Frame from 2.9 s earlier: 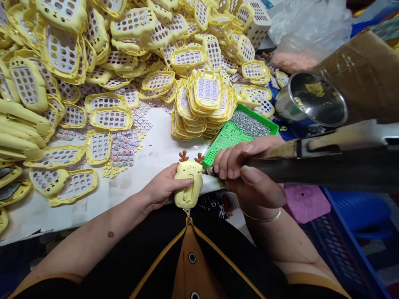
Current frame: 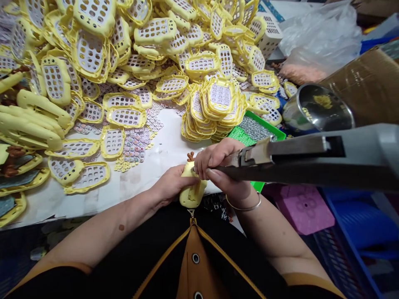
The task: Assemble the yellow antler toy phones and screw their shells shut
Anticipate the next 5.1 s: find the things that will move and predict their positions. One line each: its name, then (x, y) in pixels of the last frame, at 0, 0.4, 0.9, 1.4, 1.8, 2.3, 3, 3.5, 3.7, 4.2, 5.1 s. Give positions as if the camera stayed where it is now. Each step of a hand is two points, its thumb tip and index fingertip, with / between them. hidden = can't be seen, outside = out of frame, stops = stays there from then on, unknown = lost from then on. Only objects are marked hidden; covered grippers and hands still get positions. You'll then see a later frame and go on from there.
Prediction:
yellow antler toy phone: (193, 185) (192, 181) (190, 169) (189, 166) (183, 165) stops
electric screwdriver: (305, 160) (326, 171) (330, 128) (327, 130) (321, 190) (314, 190) (354, 140) (327, 124) (331, 126) (315, 193) (310, 199)
left hand: (206, 180)/(203, 172) (201, 174)/(200, 167) (195, 166)/(194, 154) (192, 162)/(189, 149) (187, 161)/(181, 152) (190, 161)/(183, 152) (190, 161)/(182, 151) (189, 159)/(183, 149) (189, 159)/(182, 149) (189, 159)/(182, 152) (190, 160)/(182, 153)
right hand: (203, 174)/(212, 165) (250, 175)/(258, 163) (254, 136)/(258, 128) (249, 138)/(253, 131) (267, 192)/(272, 179) (224, 190)/(235, 185) (279, 142)/(284, 134) (254, 133)/(256, 126) (258, 134)/(262, 127) (240, 202)/(245, 185) (215, 202)/(223, 195)

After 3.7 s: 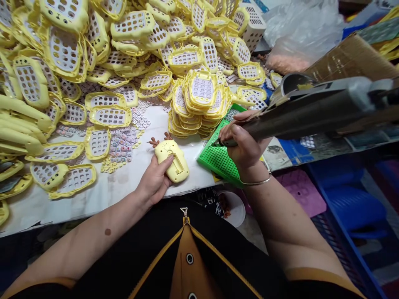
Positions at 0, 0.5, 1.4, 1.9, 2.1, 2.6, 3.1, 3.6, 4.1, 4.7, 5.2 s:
yellow antler toy phone: (172, 161) (172, 162) (171, 163) (164, 184) (158, 195) (139, 195) hidden hidden hidden hidden hidden
electric screwdriver: (302, 114) (283, 180) (279, 186) (346, 244) stops
yellow antlered back shell with circuit board: hidden hidden hidden hidden hidden hidden hidden outside (123, 191) (146, 206) (149, 201)
left hand: (175, 156)/(169, 147) (175, 157)/(169, 150) (176, 157)/(169, 150) (159, 201)/(169, 167) (154, 222)/(160, 186) (129, 213)/(139, 188) outside outside (121, 181)/(133, 166) (155, 194)/(159, 188) (158, 194)/(160, 188)
right hand: (235, 127)/(239, 119) (212, 194)/(215, 177) (190, 197)/(197, 188) (205, 224)/(204, 182) (165, 211)/(162, 194) (146, 209)/(146, 190) (119, 232)/(122, 217) (116, 210)/(122, 206) (118, 167)/(129, 163) (149, 175)/(155, 173) (153, 173)/(150, 171)

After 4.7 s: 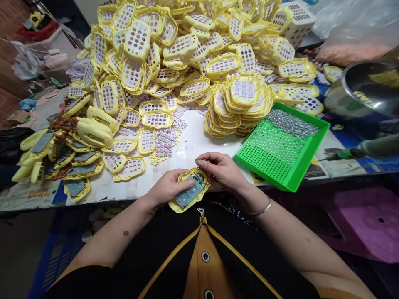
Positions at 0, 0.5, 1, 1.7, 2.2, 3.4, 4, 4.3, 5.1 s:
yellow antlered back shell with circuit board: (189, 191) (190, 189) (185, 185) (181, 174) (169, 160) (167, 152) (180, 165) stops
yellow front shell with keypad: (244, 90) (244, 90) (244, 90) (244, 90) (245, 88) (201, 160) (187, 163) (186, 162) (189, 165)
left hand: (198, 182)/(198, 179) (200, 183)/(199, 179) (192, 176)/(193, 171) (183, 163)/(181, 154) (172, 152)/(177, 150) (172, 149)/(170, 139) (174, 146)/(175, 133) (184, 153)/(180, 137) (187, 158)/(180, 140)
right hand: (196, 162)/(196, 164) (194, 164)/(191, 163) (198, 168)/(199, 170) (200, 154)/(207, 130) (249, 114)/(237, 112) (205, 166)/(196, 153) (181, 176)/(187, 155) (180, 178)/(187, 156) (184, 183)/(185, 158)

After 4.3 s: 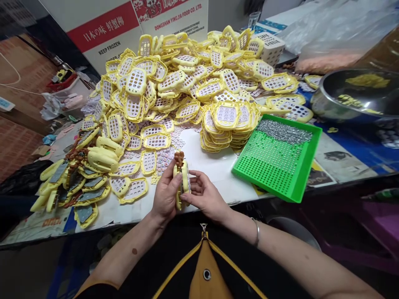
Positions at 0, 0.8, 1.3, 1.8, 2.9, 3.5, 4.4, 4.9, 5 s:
yellow antlered back shell with circuit board: (178, 184) (180, 184) (184, 195) (187, 185) (207, 184) (211, 186) (213, 192) (211, 190) (207, 189)
yellow front shell with keypad: (186, 180) (188, 183) (192, 189) (193, 180) (208, 180) (211, 182) (211, 187) (209, 186) (206, 185)
left hand: (181, 173)/(177, 158) (184, 178)/(177, 161) (182, 180)/(182, 162) (192, 181)/(189, 175) (203, 192)/(208, 178) (202, 190)/(204, 180) (206, 192)/(213, 188) (205, 194)/(208, 187) (206, 194)/(207, 184)
right hand: (179, 197)/(187, 174) (184, 202)/(184, 177) (194, 207)/(182, 191) (192, 192)/(190, 189) (207, 186)/(208, 164) (222, 184)/(223, 176) (212, 191)/(213, 186) stops

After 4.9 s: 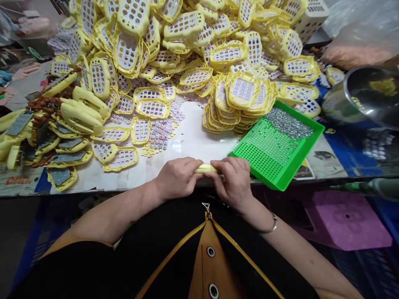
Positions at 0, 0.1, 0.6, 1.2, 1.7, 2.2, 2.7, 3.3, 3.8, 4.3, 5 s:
electric screwdriver: (379, 189) (379, 189) (379, 189) (379, 189) (379, 189) (379, 189) (379, 189) (379, 189) (379, 189) outside outside
yellow antlered back shell with circuit board: (206, 170) (202, 169) (213, 173) (201, 167) (207, 161) (206, 161) (204, 159) (206, 164) (208, 161) (217, 162) (220, 161)
yellow front shell with keypad: (206, 166) (202, 165) (214, 168) (201, 163) (213, 157) (211, 156) (208, 156) (210, 162) (212, 159) hidden hidden
left hand: (199, 173)/(203, 168) (200, 174)/(202, 164) (205, 174)/(212, 166) (191, 169)/(194, 159) (203, 160)/(203, 145) (203, 155)/(205, 150) (218, 164)/(208, 155) (220, 173)/(211, 162) (211, 154)/(206, 155) (225, 160)/(222, 156) (228, 157)/(225, 157)
right hand: (208, 173)/(210, 168) (209, 171)/(210, 167) (209, 173)/(209, 166) (208, 170)/(213, 173) (221, 181)/(223, 163) (211, 180)/(218, 174) (198, 176)/(209, 173) (202, 180)/(211, 179) (221, 176)/(228, 176) unknown

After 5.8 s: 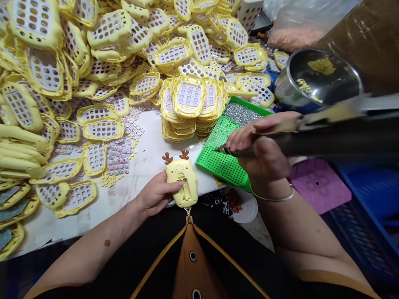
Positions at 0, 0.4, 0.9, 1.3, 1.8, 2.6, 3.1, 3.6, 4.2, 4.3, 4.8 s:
electric screwdriver: (321, 133) (304, 169) (295, 186) (305, 185) (327, 122) (302, 164) (286, 173) (299, 188) (318, 116) (314, 114) (312, 177)
yellow antlered back shell with circuit board: (182, 182) (182, 186) (181, 187) (182, 187) (181, 183) (183, 188) (181, 191) (178, 190) (172, 172) (172, 171) (167, 167)
left hand: (187, 184)/(190, 174) (190, 188)/(190, 173) (189, 188)/(190, 171) (189, 186)/(190, 170) (188, 182)/(188, 171) (192, 186)/(190, 174) (190, 190)/(191, 178) (186, 185)/(187, 176) (170, 165)/(172, 156) (170, 164)/(172, 155) (165, 160)/(165, 154)
right hand: (260, 143)/(255, 128) (251, 200)/(243, 169) (195, 201)/(206, 184) (210, 207)/(213, 193) (251, 129)/(253, 123) (264, 187)/(249, 171) (181, 204)/(190, 192) (205, 225)/(202, 205) (236, 131)/(236, 124) (232, 132)/(234, 125) (250, 203)/(240, 183)

